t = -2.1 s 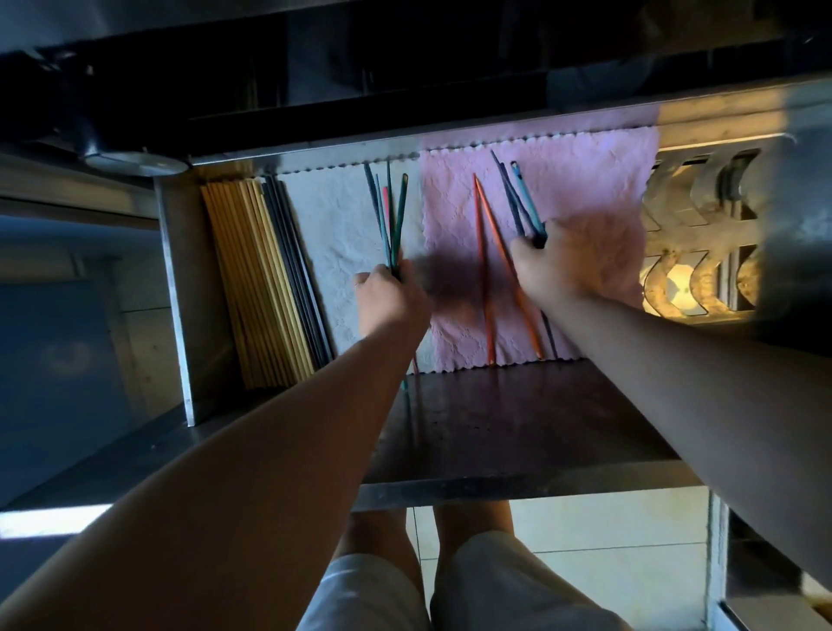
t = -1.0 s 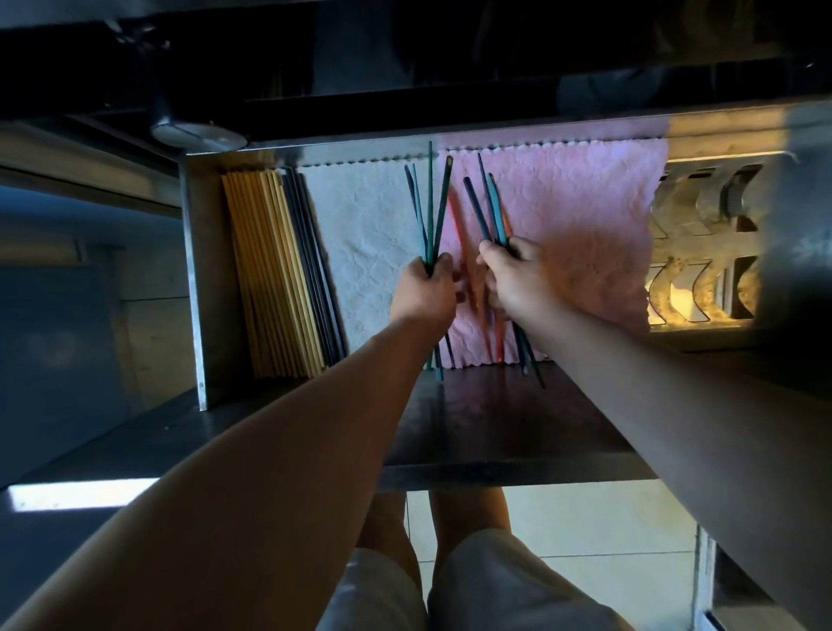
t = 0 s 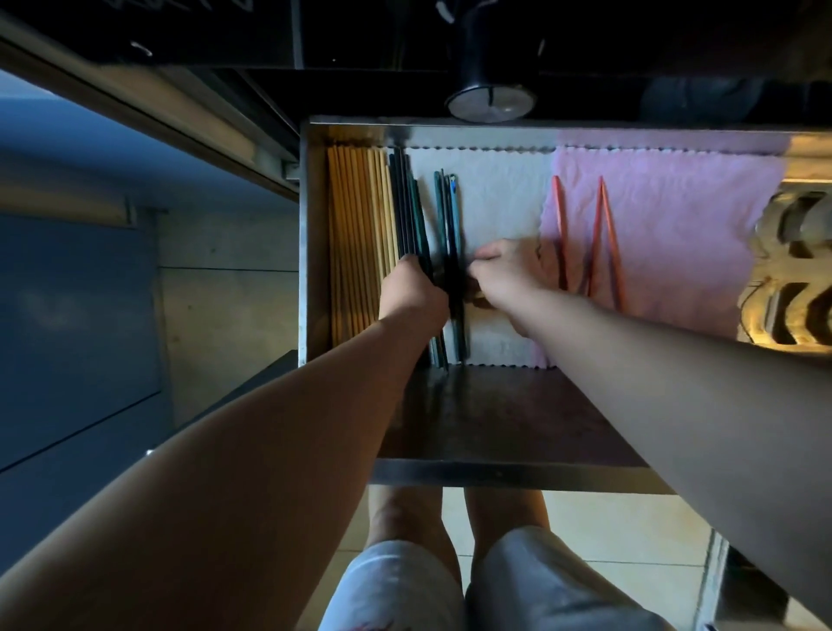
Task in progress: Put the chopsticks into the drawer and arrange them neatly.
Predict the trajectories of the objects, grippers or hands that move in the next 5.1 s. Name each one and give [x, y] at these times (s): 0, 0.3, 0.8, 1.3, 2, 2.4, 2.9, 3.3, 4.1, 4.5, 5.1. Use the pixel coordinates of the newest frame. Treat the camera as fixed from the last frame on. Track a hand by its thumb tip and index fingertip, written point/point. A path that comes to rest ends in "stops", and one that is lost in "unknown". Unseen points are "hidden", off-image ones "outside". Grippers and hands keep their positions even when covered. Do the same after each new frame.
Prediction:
left hand: [443, 287]/[434, 275] [415, 284]/[415, 249] [428, 318]/[429, 244] [430, 310]/[440, 269] [414, 309]/[430, 252] [403, 313]/[433, 270] [407, 315]/[438, 277] [406, 315]/[435, 254] [405, 312]/[428, 245] [401, 315]/[427, 248] [395, 318]/[415, 248]
right hand: [475, 266]/[463, 256] [484, 263]/[483, 247] [471, 264]/[463, 247] [467, 257]/[449, 229] [467, 256]/[459, 233] [466, 248]/[464, 234] [461, 253]/[453, 240] [461, 245]/[455, 233] [454, 226]/[448, 225] [446, 230]/[454, 226] [430, 224]/[432, 237]

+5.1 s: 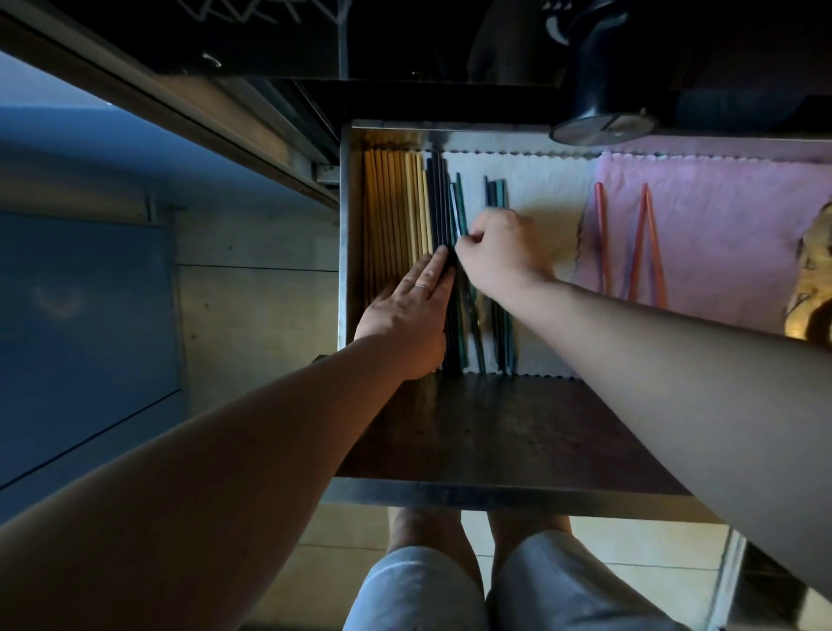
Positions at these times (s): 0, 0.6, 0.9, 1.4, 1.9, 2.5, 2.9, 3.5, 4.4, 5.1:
left hand: [431, 326]/[452, 255] [430, 329]/[446, 257] [430, 330]/[445, 258] [431, 329]/[446, 259] [432, 330]/[449, 254] [433, 324]/[456, 255] [443, 326]/[477, 260] [468, 320]/[499, 263] [447, 323]/[482, 260] [483, 318]/[509, 259]
right hand: [469, 232]/[471, 245] [459, 244]/[476, 252] [451, 245]/[468, 253] [466, 240]/[480, 241] [453, 244]/[465, 241] [485, 239]/[485, 243] [501, 265]/[498, 260] [525, 281]/[517, 275] [501, 270]/[502, 250] [555, 273]/[546, 253]

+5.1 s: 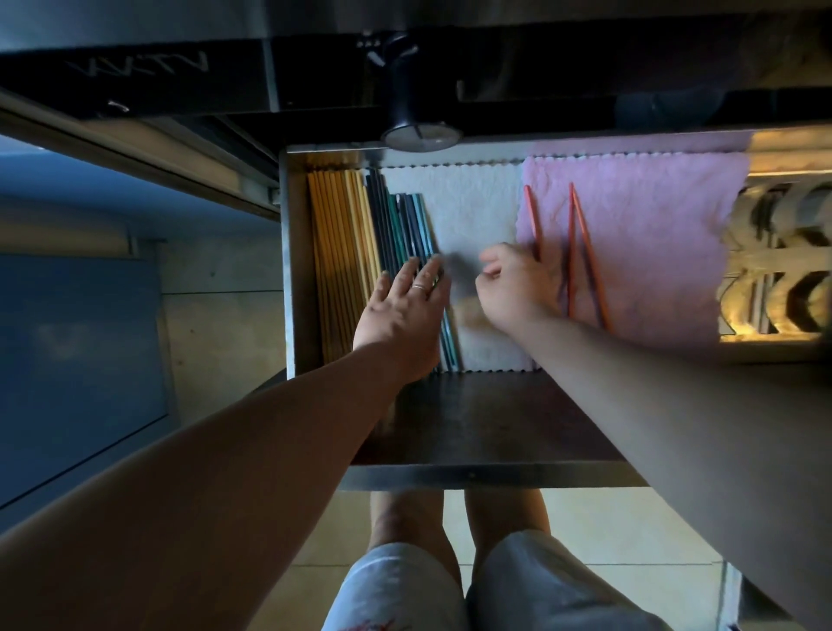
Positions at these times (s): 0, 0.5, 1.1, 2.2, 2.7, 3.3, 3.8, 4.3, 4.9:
red chopstick: [542, 272] [549, 274] [545, 277] [456, 281] [452, 278] [455, 281] [441, 284] [434, 283] [451, 283]
red chopstick: [571, 273] [571, 273] [571, 273] [571, 273] [573, 275] [513, 280] [456, 279] [444, 282] [458, 281]
orange chopstick: [593, 269] [599, 274] [601, 275] [505, 261] [571, 250] [519, 268] [483, 260] [473, 260] [452, 263]
left hand: [429, 318]/[448, 261] [558, 301]/[542, 288] [549, 298]/[536, 297] [461, 300]/[450, 309] [444, 301]/[447, 280] [433, 310]/[459, 253] [419, 315]/[441, 255] [418, 327]/[456, 274] [416, 325]/[452, 268]
right hand: [491, 271]/[485, 253] [614, 289]/[607, 277] [604, 284]/[607, 288] [508, 280]/[510, 291] [565, 256]/[583, 253] [510, 285]/[515, 295] [484, 265]/[486, 282] [474, 271]/[477, 274] [471, 276]/[463, 276]

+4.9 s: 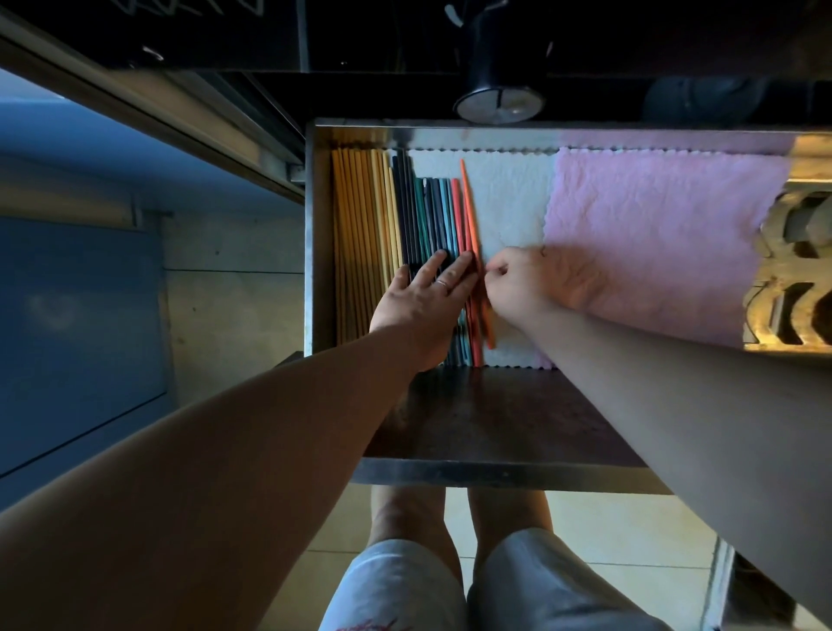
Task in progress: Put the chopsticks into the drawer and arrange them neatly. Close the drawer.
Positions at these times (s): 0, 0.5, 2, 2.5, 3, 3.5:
orange chopstick: [477, 254] [476, 259] [517, 301] stops
stainless steel drawer: [640, 286] [640, 286] [640, 286] [640, 286] [666, 266] [672, 188]
left hand: [435, 316]/[476, 259] [435, 313]/[468, 253] [584, 475]/[548, 429] [564, 513]/[562, 532] [553, 485]/[560, 485] [607, 372]/[580, 338]
right hand: [495, 268]/[485, 267] [484, 279]/[483, 293] [786, 399]/[723, 426] [824, 519]/[728, 526] outside/[772, 511] outside/[779, 358]

